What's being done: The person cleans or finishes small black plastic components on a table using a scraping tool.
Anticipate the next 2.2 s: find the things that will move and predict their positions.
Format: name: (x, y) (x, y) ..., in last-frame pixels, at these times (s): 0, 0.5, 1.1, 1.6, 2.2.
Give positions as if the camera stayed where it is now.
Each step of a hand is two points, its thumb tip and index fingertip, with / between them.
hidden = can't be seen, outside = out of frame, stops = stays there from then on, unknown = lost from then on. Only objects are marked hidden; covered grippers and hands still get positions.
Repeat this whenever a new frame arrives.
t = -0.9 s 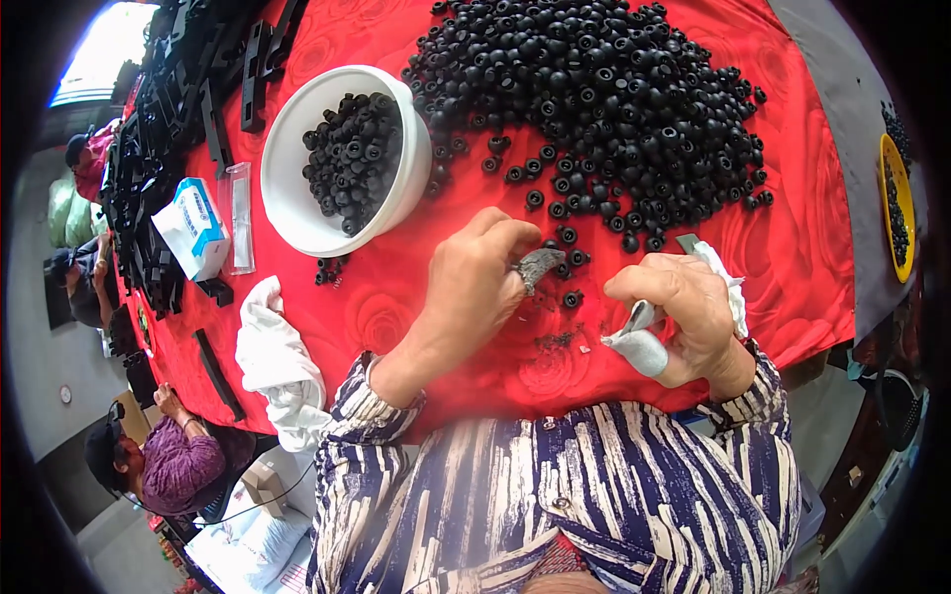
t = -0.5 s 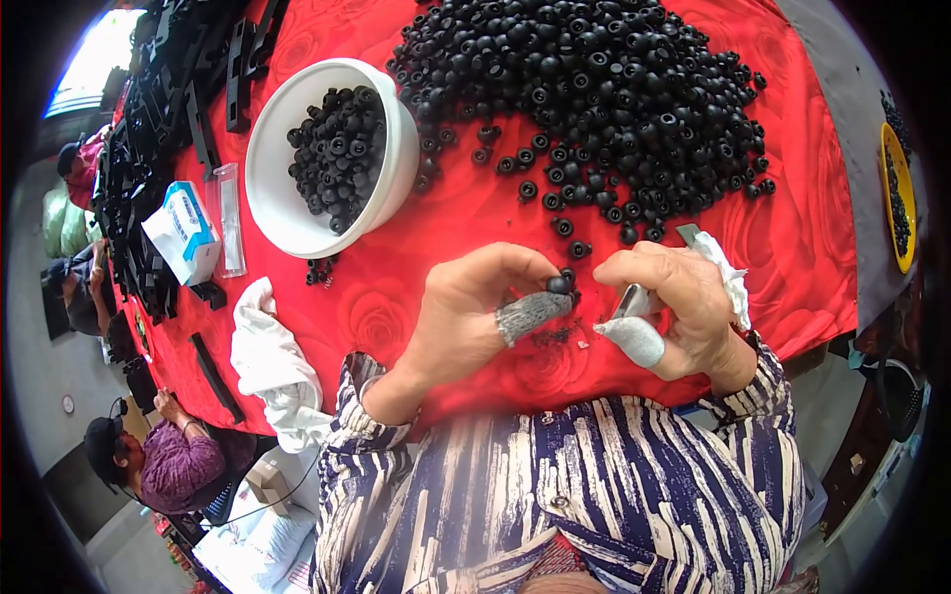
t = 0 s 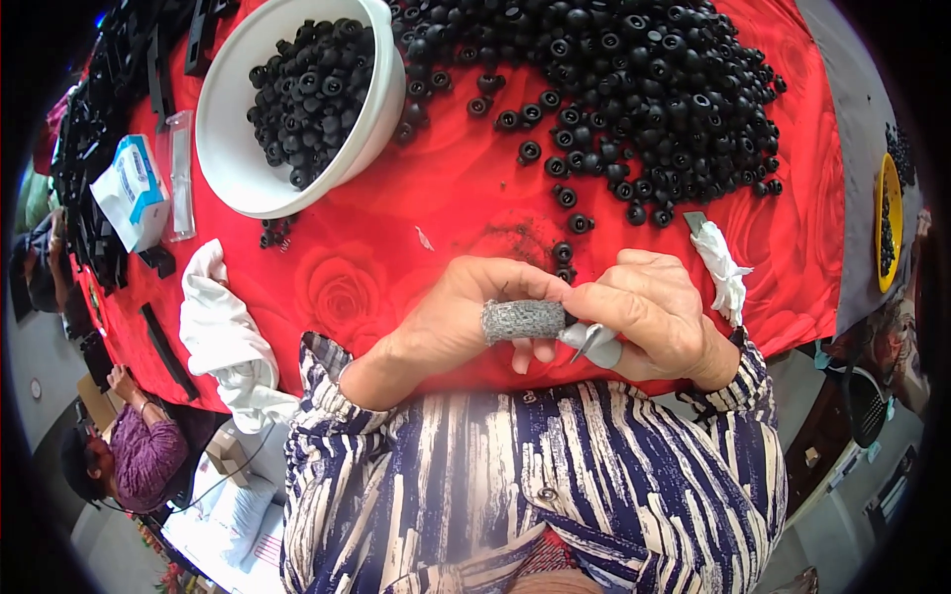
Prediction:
metal scraping blade: (587, 340) (601, 357) (607, 346) (582, 286) (576, 291)
left hand: (552, 309)/(571, 302) (555, 328)/(574, 320) stops
right hand: (578, 334)/(569, 291) (575, 345)/(569, 301) (597, 337)/(588, 300) (593, 304)/(583, 263) (597, 308)/(582, 273)

